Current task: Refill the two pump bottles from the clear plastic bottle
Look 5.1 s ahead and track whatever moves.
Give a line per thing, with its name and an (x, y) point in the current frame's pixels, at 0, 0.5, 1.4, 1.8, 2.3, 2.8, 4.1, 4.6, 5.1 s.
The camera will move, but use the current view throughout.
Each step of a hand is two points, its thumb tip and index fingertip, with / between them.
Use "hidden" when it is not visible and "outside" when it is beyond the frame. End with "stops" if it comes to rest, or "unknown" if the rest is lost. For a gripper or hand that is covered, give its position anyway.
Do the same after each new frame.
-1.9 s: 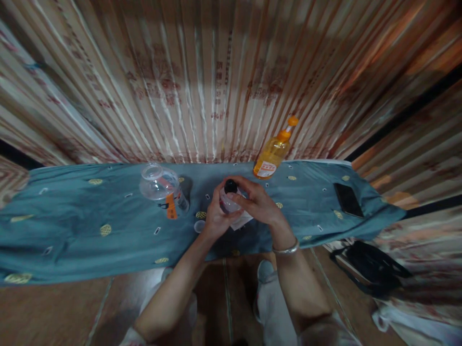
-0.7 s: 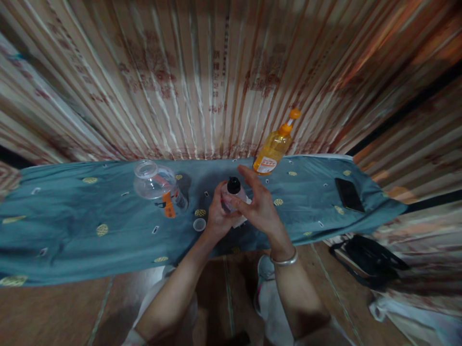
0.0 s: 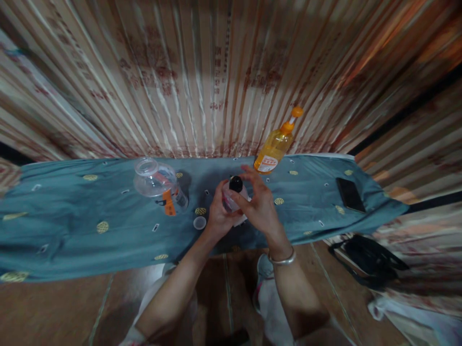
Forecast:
small pink-labelled bottle with black pump: (234, 195) (234, 195) (233, 195) (233, 195) (233, 196) (233, 196) (232, 195) (245, 189) (274, 176)
right hand: (229, 192)/(233, 176) (225, 193)/(233, 173) (223, 194)/(232, 170) (225, 193)/(233, 174) (227, 192)/(232, 173) (228, 191)/(229, 176) (220, 196)/(236, 173) (237, 194)/(247, 178) (275, 181)/(272, 161)

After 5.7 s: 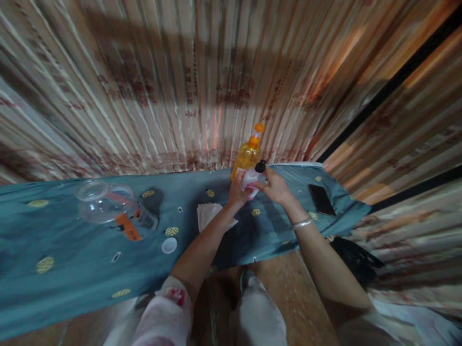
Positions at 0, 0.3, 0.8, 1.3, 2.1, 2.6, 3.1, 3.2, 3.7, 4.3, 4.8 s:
clear plastic bottle with orange label: (118, 210) (118, 210) (118, 210) (118, 215) (137, 205) (156, 210) (162, 218) (163, 218) (163, 220) stops
white bottle cap: (169, 246) (169, 246) (169, 246) (170, 247) (169, 235) (177, 204) (188, 210) (189, 211) (190, 217) stops
left hand: (254, 189)/(249, 173) (249, 200)/(238, 181) (209, 233)/(201, 211) (147, 248)/(131, 227) (150, 221)/(122, 203) (155, 227)/(136, 205) (161, 231)/(150, 207) (160, 232)/(153, 208) (159, 236)/(157, 209) stops
right hand: (250, 181)/(254, 168) (253, 183)/(263, 166) (208, 209)/(216, 192) (168, 252)/(176, 226) (169, 238)/(170, 219) (176, 211)/(177, 191) (188, 218)/(190, 199) (190, 219)/(191, 201) (192, 224)/(189, 208) (186, 223)/(195, 222) (185, 227)/(193, 210)

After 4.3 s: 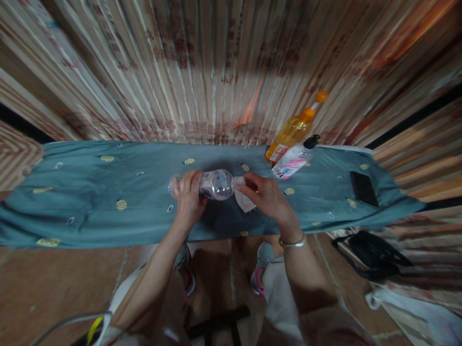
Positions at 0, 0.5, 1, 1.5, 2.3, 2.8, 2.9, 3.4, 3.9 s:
clear plastic bottle with orange label: (204, 185) (204, 186) (204, 186) (203, 187) (202, 175) (207, 176) (209, 176) (217, 178) (227, 187)
white bottle cap: (240, 183) (240, 182) (240, 183) (239, 184) (207, 150) (206, 147) (209, 146) (221, 151) (228, 146)
white tissue: (244, 200) (244, 200) (244, 200) (244, 200) (244, 193) (244, 193) (243, 185) (237, 160) (248, 162)
left hand: (202, 196)/(202, 173) (202, 197)/(203, 173) (202, 197)/(202, 174) (202, 197)/(205, 174) (211, 189)/(194, 169) (217, 191)/(202, 175) (219, 191)/(202, 171) (228, 195)/(213, 173) (231, 200)/(223, 183)
right hand: (234, 186)/(239, 187) (233, 189)/(237, 176) (234, 189)/(237, 180) (237, 189)/(238, 182) (245, 186)/(252, 179) (247, 191)/(244, 187) (247, 183)/(246, 181) (237, 171)/(234, 156) (246, 164)/(241, 158)

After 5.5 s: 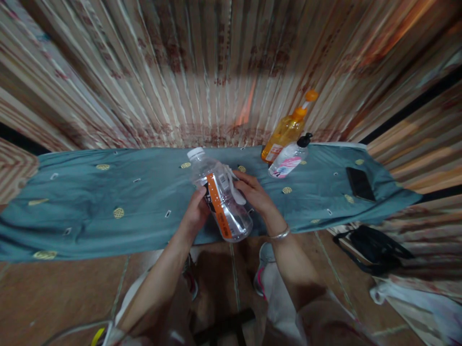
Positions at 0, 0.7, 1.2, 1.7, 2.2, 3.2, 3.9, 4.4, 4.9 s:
clear plastic bottle with orange label: hidden (199, 175) (205, 178) (198, 176) (180, 173) (176, 176) stops
white bottle cap: hidden (175, 150) (189, 145) (172, 144) (137, 150) (165, 151) (161, 152) (159, 151) (163, 149)
white tissue: (235, 185) (230, 189) (229, 190) (237, 195) (221, 208) (229, 205) (234, 205) (246, 176) (259, 197)
right hand: (232, 182)/(222, 176) (231, 187)/(222, 180) (229, 187)/(221, 181) (232, 190)/(227, 189) (218, 196)/(219, 198) (239, 211)/(226, 203) (243, 215)/(232, 208) (249, 179)/(244, 173) (264, 204)/(255, 196)

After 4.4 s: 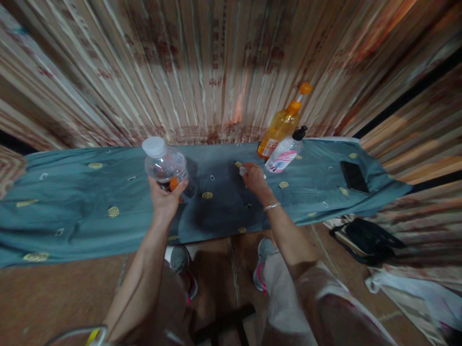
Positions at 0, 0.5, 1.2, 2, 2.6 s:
white tissue: (243, 172) (257, 192) (248, 193) (255, 193) (255, 193)
left hand: (189, 180)/(165, 166) (189, 179)/(165, 167) (188, 179)/(144, 165) (269, 246)/(270, 215) (264, 222)/(266, 213)
right hand: (246, 175)/(241, 169) (261, 200)/(253, 191) (266, 198)/(260, 190) (262, 222)/(244, 216) (326, 189)/(325, 181)

